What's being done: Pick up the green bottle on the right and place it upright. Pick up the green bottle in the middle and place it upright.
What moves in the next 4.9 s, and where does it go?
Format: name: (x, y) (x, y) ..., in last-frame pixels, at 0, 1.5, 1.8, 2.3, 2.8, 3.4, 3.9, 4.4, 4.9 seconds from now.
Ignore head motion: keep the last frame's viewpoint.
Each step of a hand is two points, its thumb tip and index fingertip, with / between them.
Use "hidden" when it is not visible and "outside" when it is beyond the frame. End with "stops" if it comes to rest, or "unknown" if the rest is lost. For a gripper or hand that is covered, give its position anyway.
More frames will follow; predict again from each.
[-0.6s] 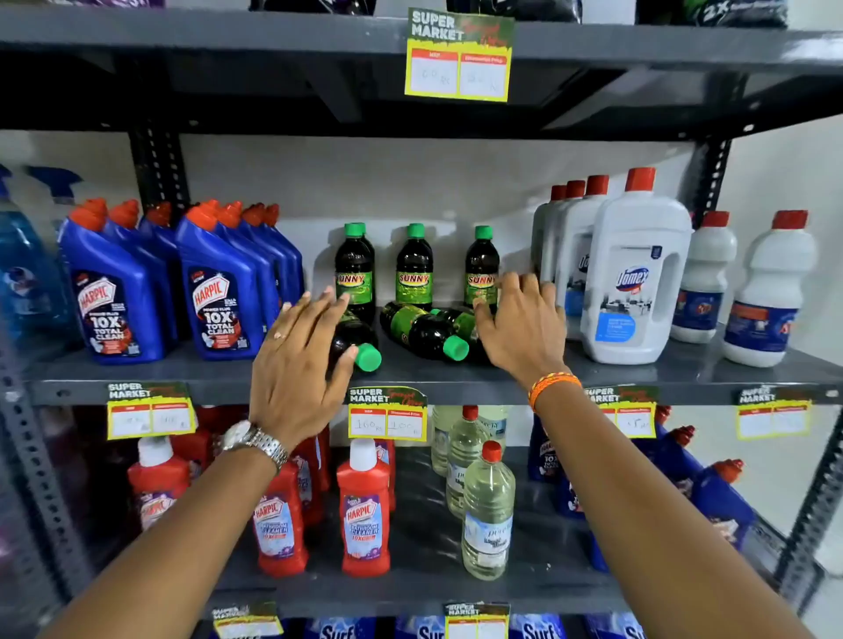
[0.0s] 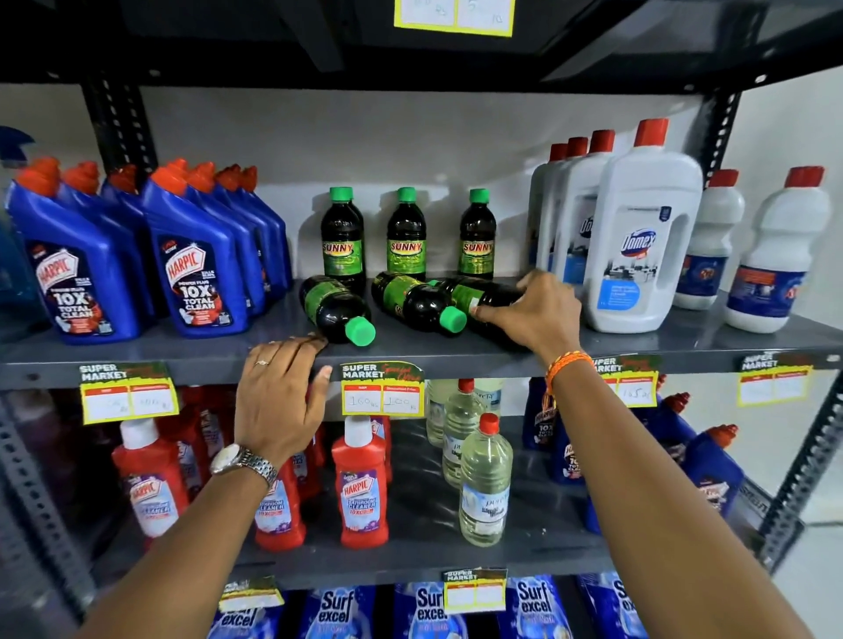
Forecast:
dark Sunny bottle with green cap: (487, 304) (490, 260) stops
dark Sunny bottle with green cap: (415, 302) (415, 302) (415, 302) (415, 302) (415, 302) (415, 302) (411, 300) (415, 271) (417, 262)
right hand: (468, 304)/(514, 302) (468, 301)/(495, 279) (470, 226)/(515, 229) (467, 228)/(484, 233) (477, 224)/(495, 240) (481, 237)/(485, 238) (405, 296)/(451, 314) (416, 265)/(448, 233) (411, 249)/(423, 219)

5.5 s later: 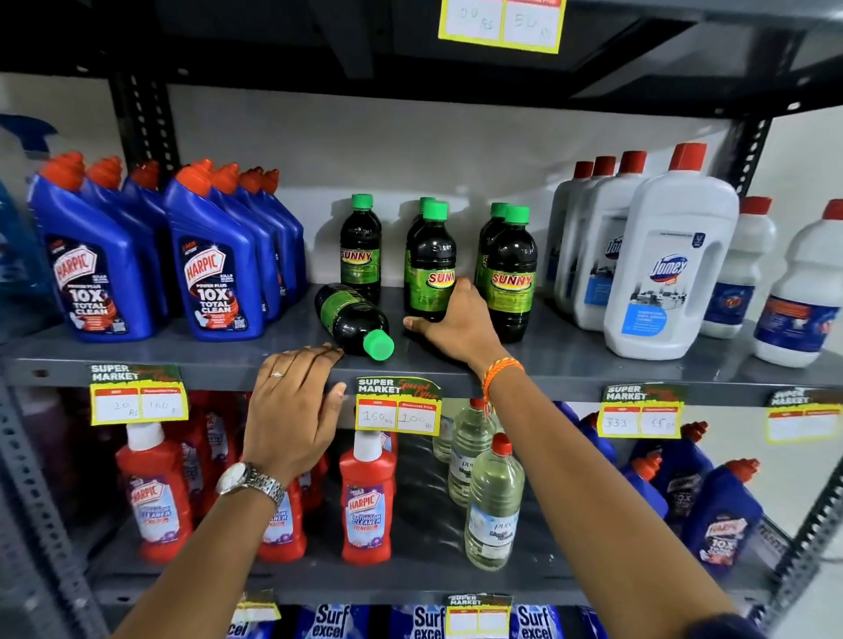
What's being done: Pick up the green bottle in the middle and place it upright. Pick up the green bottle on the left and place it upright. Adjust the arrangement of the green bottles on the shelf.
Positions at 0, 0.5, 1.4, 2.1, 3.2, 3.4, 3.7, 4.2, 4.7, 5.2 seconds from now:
dark Sunny bottle with green cap: (352, 320) (352, 320) (351, 314) (351, 274) (356, 273) (354, 273) (354, 271) (353, 271) (343, 274) (342, 275)
left hand: (336, 380)/(328, 359) (335, 383)/(329, 359) (297, 391)/(291, 355) (293, 397)/(293, 356) (293, 396)/(291, 355) (294, 395)/(290, 354) (293, 397)/(290, 356) (358, 324)/(330, 291) (351, 333)/(341, 301) (329, 349)/(312, 345)
right hand: (406, 321)/(447, 292) (417, 326)/(451, 299) (368, 327)/(386, 317) (330, 223)/(344, 196) (332, 328)/(364, 297) (336, 331)/(356, 304) (337, 322)/(373, 297) (404, 328)/(447, 303) (405, 333)/(423, 303) (473, 317)/(516, 299)

